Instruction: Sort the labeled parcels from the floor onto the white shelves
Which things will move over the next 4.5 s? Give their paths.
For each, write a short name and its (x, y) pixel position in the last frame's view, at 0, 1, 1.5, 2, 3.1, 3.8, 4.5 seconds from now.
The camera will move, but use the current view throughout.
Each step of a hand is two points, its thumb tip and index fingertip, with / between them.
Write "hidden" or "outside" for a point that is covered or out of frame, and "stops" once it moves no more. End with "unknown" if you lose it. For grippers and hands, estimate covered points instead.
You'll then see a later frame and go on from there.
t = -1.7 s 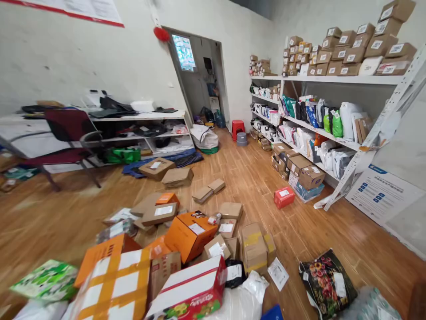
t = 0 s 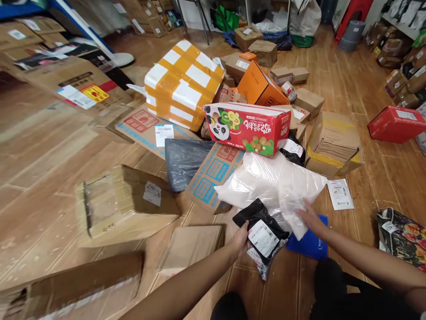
small black mailer with white label: (260, 231) (260, 219) hidden hidden (252, 212) (274, 248) (216, 265)
small white plastic mailer: hidden (254, 228) (273, 212) hidden (259, 220) (264, 286) outside
flat white labeled mailer: (340, 194) (340, 194) (340, 194) (336, 189) (285, 219) hidden hidden
left hand: (250, 221)/(258, 221) (258, 216)/(260, 223) unknown

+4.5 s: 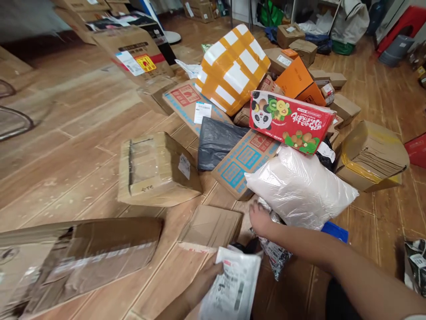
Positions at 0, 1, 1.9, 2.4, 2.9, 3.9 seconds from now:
small black mailer with white label: (240, 249) (216, 229) (229, 232) (211, 255) (213, 248) (217, 234)
small white plastic mailer: (232, 284) (232, 254) (239, 234) (229, 251) (229, 252) (229, 255)
flat white labeled mailer: hidden (256, 219) (250, 253) (244, 254) (236, 266) (236, 257)
left hand: (225, 268)/(230, 260) (219, 236)/(221, 239) (236, 240)/(236, 241) (222, 258)/(224, 254) unknown
right hand: (255, 222)/(250, 208) (280, 206)/(288, 205) (260, 247)/(264, 224) (257, 233)/(259, 234) (242, 239)/(245, 238) (247, 228)/(251, 228)

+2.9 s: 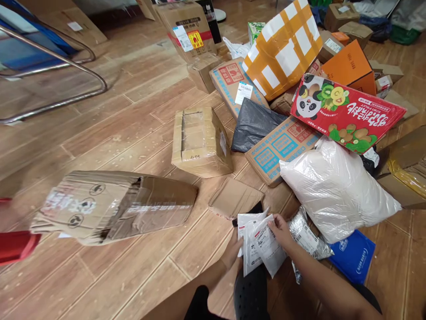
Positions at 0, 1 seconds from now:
small black mailer with white label: (241, 223) (246, 211)
right hand: (268, 222)/(268, 221) (273, 213)/(275, 214)

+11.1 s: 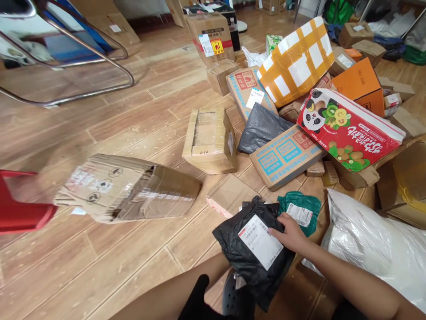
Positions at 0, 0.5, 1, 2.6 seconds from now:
larger black mailer with white label: (256, 247) (260, 232) (259, 232) hidden
green mailer with white label: (300, 212) (300, 212) (300, 212) (256, 233)
right hand: (266, 229)/(276, 231) (272, 242)/(266, 226) (268, 245)/(268, 220) (258, 236)/(276, 207)

